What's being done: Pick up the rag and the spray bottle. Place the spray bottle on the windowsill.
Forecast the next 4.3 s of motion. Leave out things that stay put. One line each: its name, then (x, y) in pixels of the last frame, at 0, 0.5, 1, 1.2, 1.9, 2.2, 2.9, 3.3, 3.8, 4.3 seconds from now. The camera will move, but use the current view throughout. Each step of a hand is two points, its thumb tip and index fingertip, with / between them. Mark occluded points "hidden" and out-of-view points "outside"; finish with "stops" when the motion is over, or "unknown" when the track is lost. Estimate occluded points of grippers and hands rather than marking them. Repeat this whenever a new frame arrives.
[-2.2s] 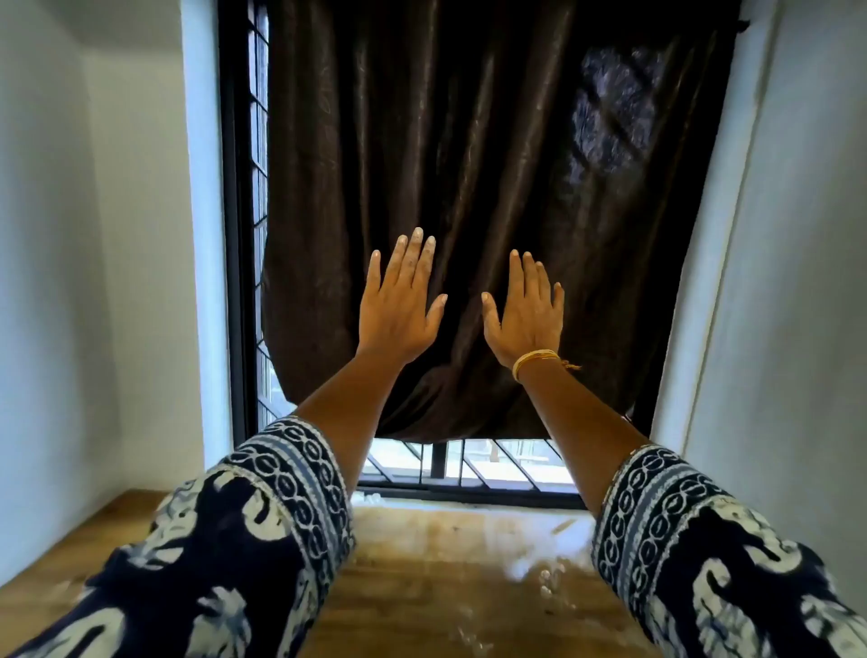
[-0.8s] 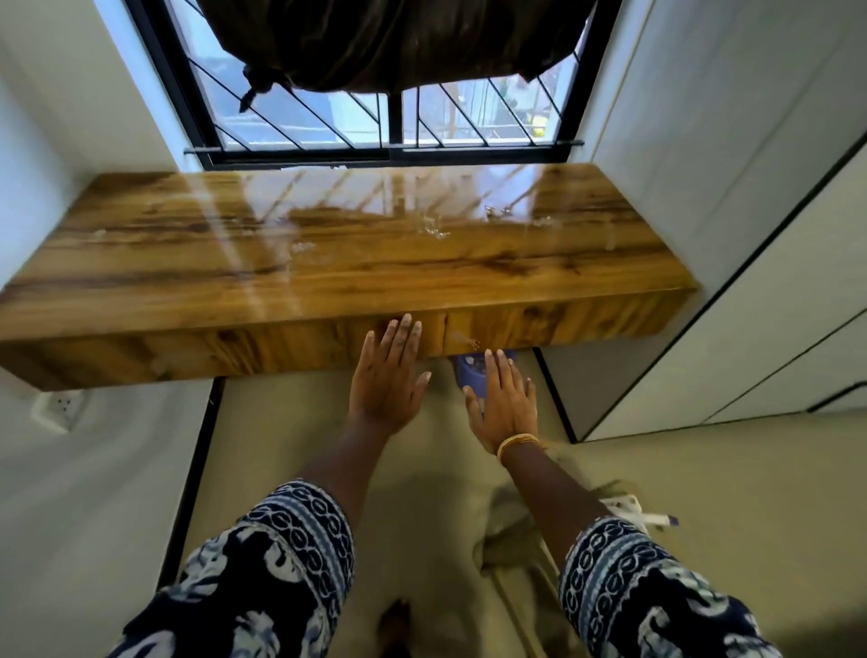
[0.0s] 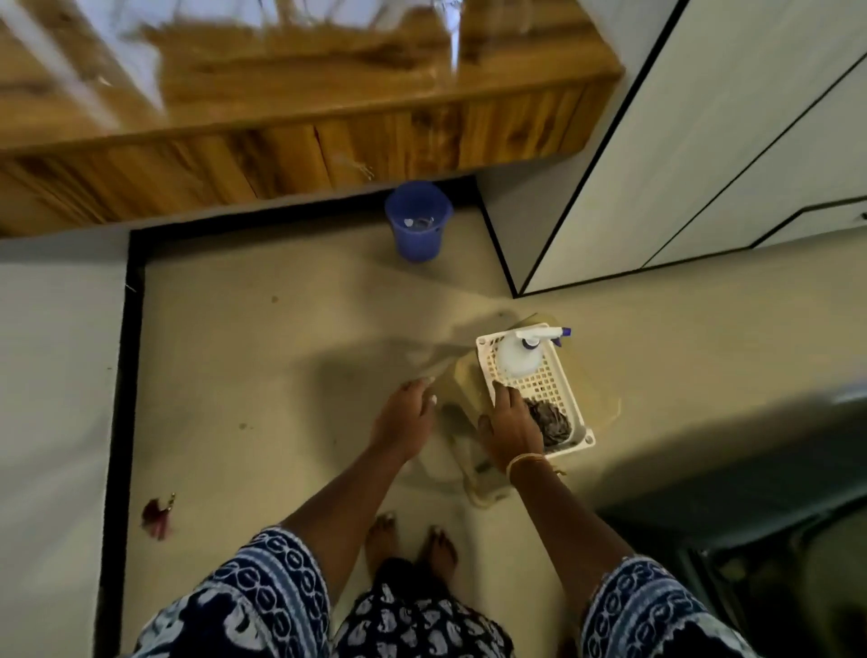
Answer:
dark striped rag: (547, 422) (518, 420) (469, 423) (423, 425) (397, 434) (363, 434) (145, 249) (42, 65) outside outside
white spray bottle with blue trigger: (523, 351) (523, 351) (523, 351) (523, 351) (516, 355) (494, 377) (291, 276) (202, 109) outside outside
left hand: (431, 398)/(430, 377) (436, 423)/(446, 420) (445, 401)/(451, 412) (413, 397)/(441, 407) (385, 409)/(409, 419) (352, 404)/(379, 415) (135, 224)/(174, 231) (28, 54)/(84, 68) outside outside
right hand: (484, 416)/(498, 390) (514, 445)/(530, 405) (459, 418)/(466, 417) (426, 418)/(431, 413) (524, 337)/(535, 336) (489, 348)/(486, 354) (223, 178)/(225, 197) outside/(117, 21) outside outside

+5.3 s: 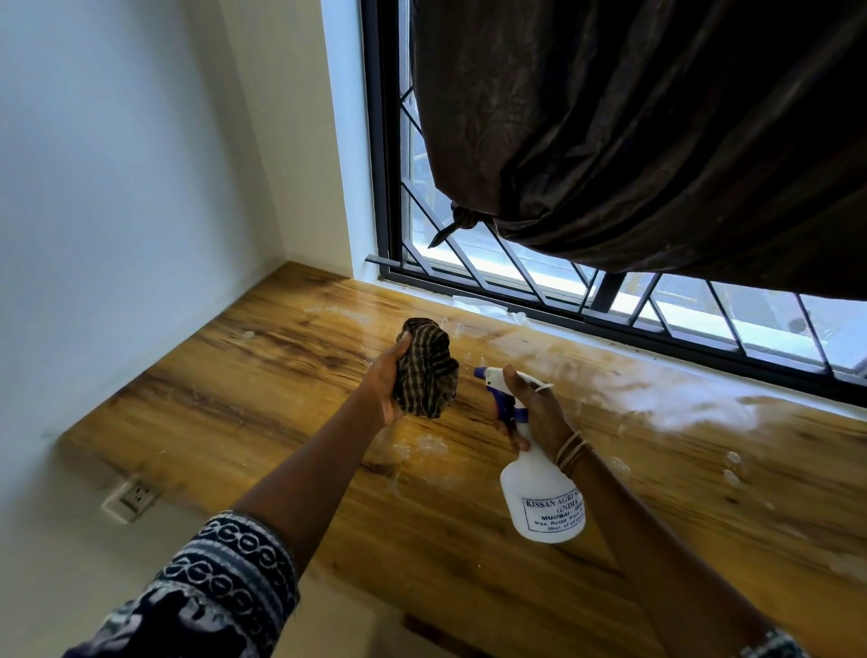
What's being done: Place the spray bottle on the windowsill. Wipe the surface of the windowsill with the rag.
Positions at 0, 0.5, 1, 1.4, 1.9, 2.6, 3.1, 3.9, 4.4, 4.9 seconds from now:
dark striped rag: (425, 368) (425, 366) (424, 369) (428, 377) (428, 397) (418, 438) (334, 392) (302, 396) (308, 384) (293, 374)
white spray bottle with blue trigger: (538, 472) (540, 469) (538, 470) (542, 453) (534, 421) (536, 432) stops
left hand: (413, 337)/(438, 355) (412, 336)/(438, 352) (412, 338)/(438, 356) (414, 347)/(441, 364) (416, 367)/(442, 386) (410, 417)/(424, 430) (312, 368)/(323, 385) (226, 332)/(237, 329) (230, 329)/(232, 316) (228, 329)/(235, 312)
right hand: (508, 370)/(484, 374) (507, 370)/(487, 376) (506, 371)/(478, 372) (532, 364)/(509, 365) (530, 383)/(530, 373) (408, 440)/(425, 425) (333, 367)/(334, 376) (268, 382)/(285, 355) (293, 362)/(302, 341) (274, 361)/(270, 349)

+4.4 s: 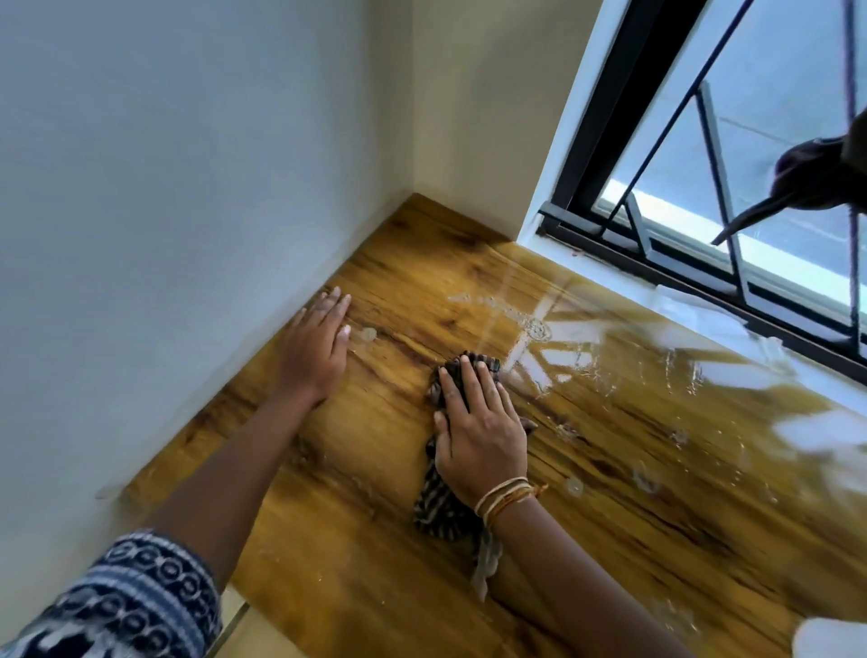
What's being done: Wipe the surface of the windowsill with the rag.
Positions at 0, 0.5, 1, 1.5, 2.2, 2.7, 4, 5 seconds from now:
dark striped rag: (463, 450) (438, 425) (573, 367) (447, 333) (380, 399) (393, 315) (468, 273) (411, 305)
left hand: (342, 325)/(342, 295) (339, 322)/(346, 289) (336, 320)/(345, 288) (338, 321)/(347, 290) (297, 359)/(306, 324) stops
right hand: (442, 409)/(450, 366) (412, 400)/(401, 370) (558, 331)/(572, 307) (436, 301)/(430, 270) (361, 381)/(328, 364) (360, 300)/(341, 278) (421, 265)/(425, 233) (382, 301)/(373, 270)

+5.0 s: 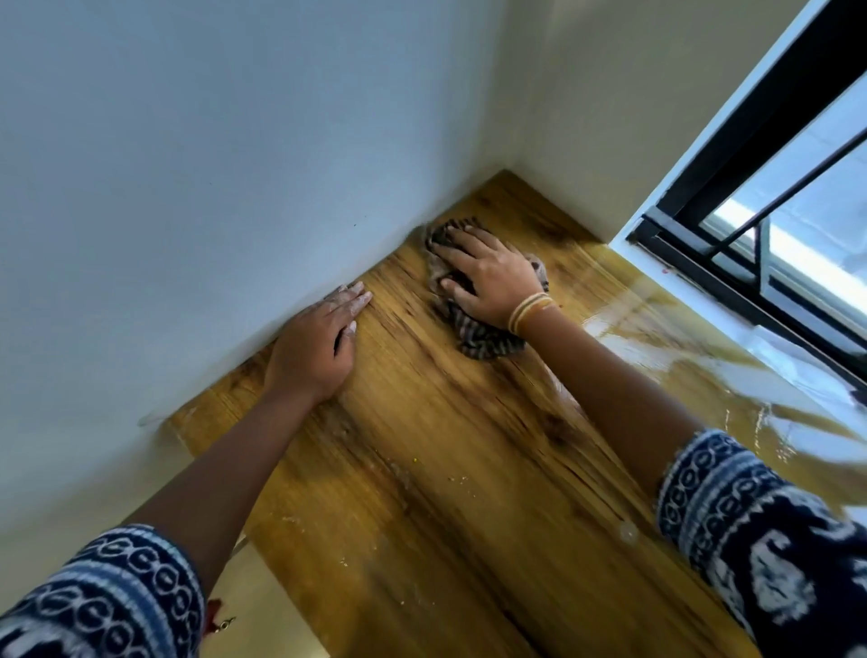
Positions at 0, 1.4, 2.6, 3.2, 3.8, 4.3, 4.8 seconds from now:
dark striped rag: (481, 292) (417, 460) (474, 393) (483, 324) (548, 275) (596, 350) (400, 490)
left hand: (349, 325)/(367, 293) (348, 324)/(367, 292) (347, 325)/(366, 293) (348, 324)/(367, 293) (347, 323)/(367, 293) (346, 323)/(367, 293) (327, 350)/(347, 316)
right hand: (452, 282)/(446, 246) (384, 470)/(363, 421) (431, 374)/(445, 335) (437, 314)/(450, 276) (505, 254)/(532, 226) (577, 329)/(579, 292) (379, 496)/(351, 455)

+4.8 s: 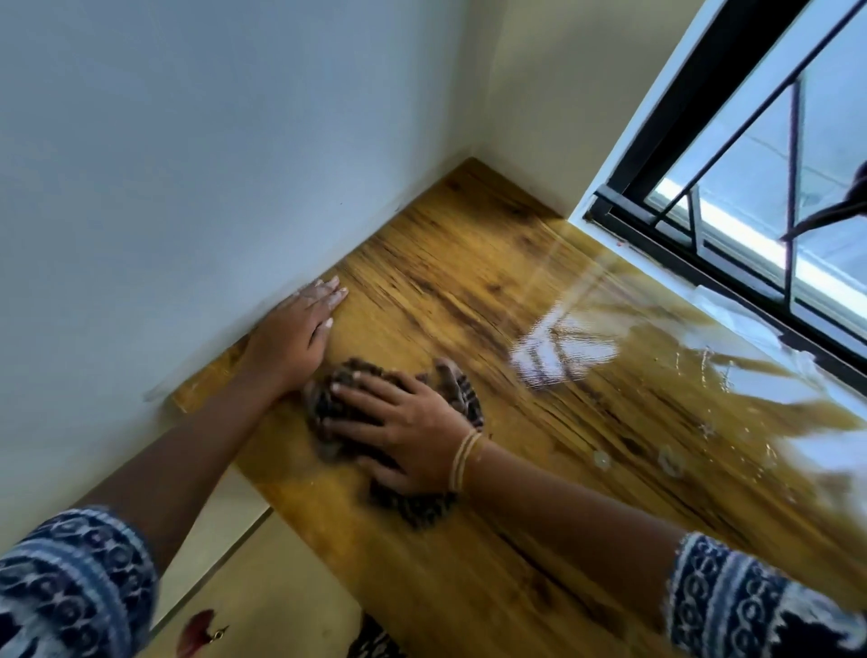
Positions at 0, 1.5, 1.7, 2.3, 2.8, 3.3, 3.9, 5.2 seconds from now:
dark striped rag: (400, 441) (283, 432) (423, 326) (412, 432) (403, 578) (577, 420) (596, 380) (600, 329)
left hand: (321, 323)/(337, 292) (189, 451)/(193, 399) (199, 452)/(193, 400) (252, 478)/(225, 425) (290, 513)/(247, 462) (292, 521)/(248, 464) (373, 429)/(363, 387) (545, 382)/(539, 346)
right hand: (381, 448)/(351, 414) (253, 428)/(234, 386) (414, 306)/(419, 271) (397, 434)/(393, 381) (369, 621)/(354, 551) (563, 412)/(597, 380) (609, 375)/(637, 346) (631, 308)/(633, 283)

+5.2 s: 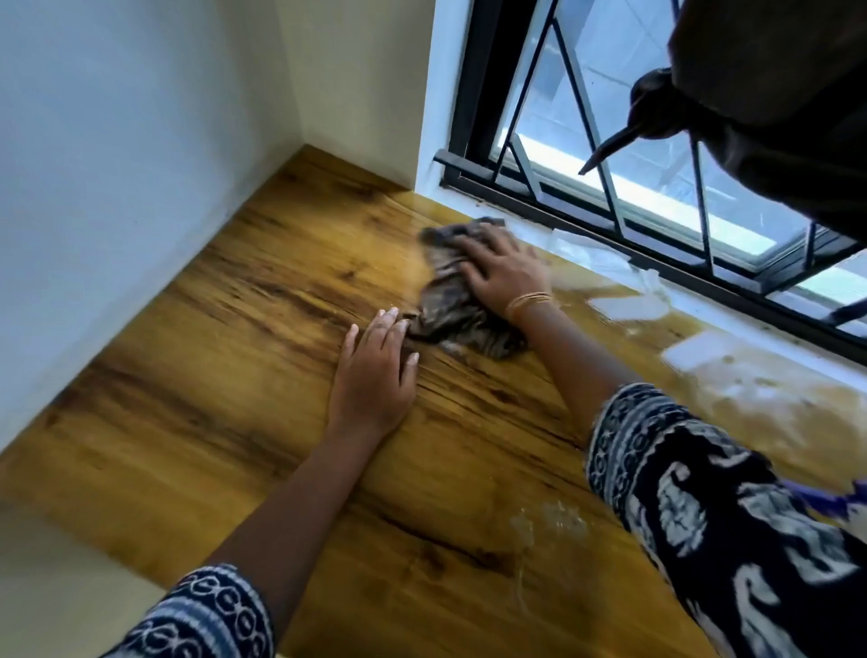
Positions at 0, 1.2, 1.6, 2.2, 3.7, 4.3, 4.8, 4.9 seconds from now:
dark striped rag: (463, 292) (528, 475) (557, 502) (579, 638) (95, 623) outside outside outside
left hand: (409, 356)/(400, 323) (389, 443)/(395, 401) (365, 495)/(377, 450) (290, 621)/(307, 557) outside/(8, 569) outside outside/(551, 649) outside/(570, 622)
right hand: (483, 265)/(483, 241) (483, 495)/(490, 440) (560, 489)/(576, 446) (578, 637)/(593, 572) (76, 610)/(50, 607) outside outside outside/(601, 648)

